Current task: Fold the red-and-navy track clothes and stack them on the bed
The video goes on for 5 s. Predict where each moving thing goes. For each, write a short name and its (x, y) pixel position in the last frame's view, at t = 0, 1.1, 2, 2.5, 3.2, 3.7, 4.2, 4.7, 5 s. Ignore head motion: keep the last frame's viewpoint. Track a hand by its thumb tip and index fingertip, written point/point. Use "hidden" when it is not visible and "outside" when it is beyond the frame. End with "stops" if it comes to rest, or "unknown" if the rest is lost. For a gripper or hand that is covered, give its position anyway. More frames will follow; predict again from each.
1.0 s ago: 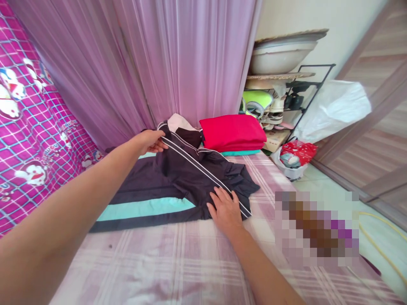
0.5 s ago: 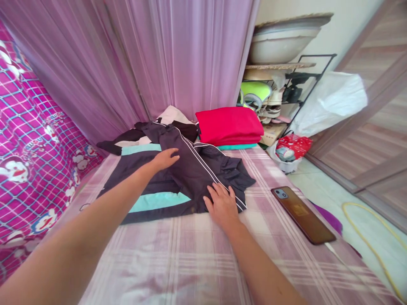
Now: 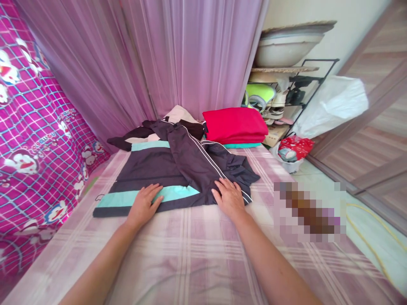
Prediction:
left hand: (162, 196)/(163, 187) (191, 211)/(196, 200) (192, 213)/(194, 193) (194, 213)/(196, 197) (195, 215)/(197, 198) (175, 200)/(178, 191) (176, 202)/(178, 189) stops
right hand: (215, 188)/(214, 182) (221, 188)/(217, 180) (211, 157)/(210, 161) (194, 174)/(191, 169) (188, 172)/(190, 164) (191, 179)/(189, 172) (194, 183)/(191, 182) (192, 190)/(194, 178) (203, 189)/(206, 179)

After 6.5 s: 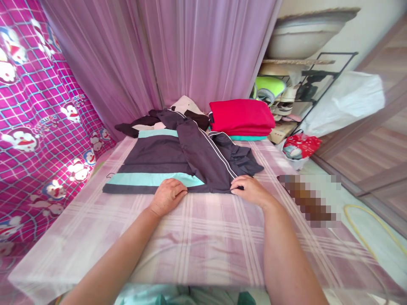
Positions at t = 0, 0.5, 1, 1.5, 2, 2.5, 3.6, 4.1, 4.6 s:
left hand: (186, 192)/(187, 192) (187, 192)/(188, 193) (146, 185)/(149, 175) (130, 177)/(128, 170) (164, 180)/(162, 170) (164, 180)/(162, 170) (188, 193)/(191, 180) (188, 195)/(189, 180) (190, 195)/(190, 181)
right hand: (232, 190)/(230, 192) (209, 184)/(209, 174) (211, 184)/(211, 174) unknown

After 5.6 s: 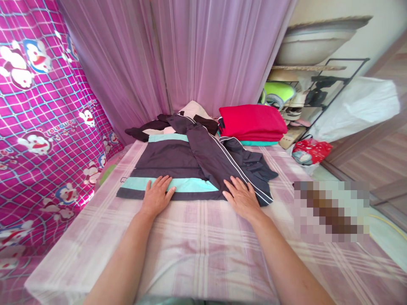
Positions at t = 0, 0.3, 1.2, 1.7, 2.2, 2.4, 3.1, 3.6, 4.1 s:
left hand: (172, 187)/(172, 179) (172, 188)/(172, 179) (187, 192)/(188, 183) (187, 193)/(189, 182) unknown
right hand: (225, 191)/(224, 181) (226, 197)/(225, 185) (228, 187)/(227, 177) (221, 189)/(219, 180) (230, 186)/(231, 178) (229, 186)/(229, 178) (208, 159)/(203, 152) (200, 147)/(200, 141) (196, 143)/(197, 138)

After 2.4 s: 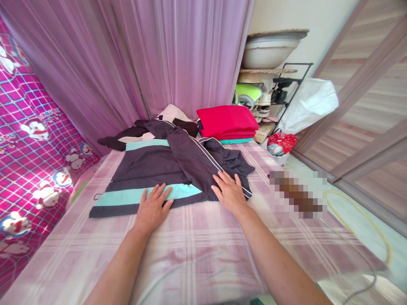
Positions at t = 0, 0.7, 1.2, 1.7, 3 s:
left hand: (171, 199)/(172, 188) (195, 184)/(196, 179) stops
right hand: (213, 185)/(212, 177) (190, 162)/(185, 155) (182, 150)/(181, 144) (178, 147)/(178, 142) (191, 165)/(188, 159)

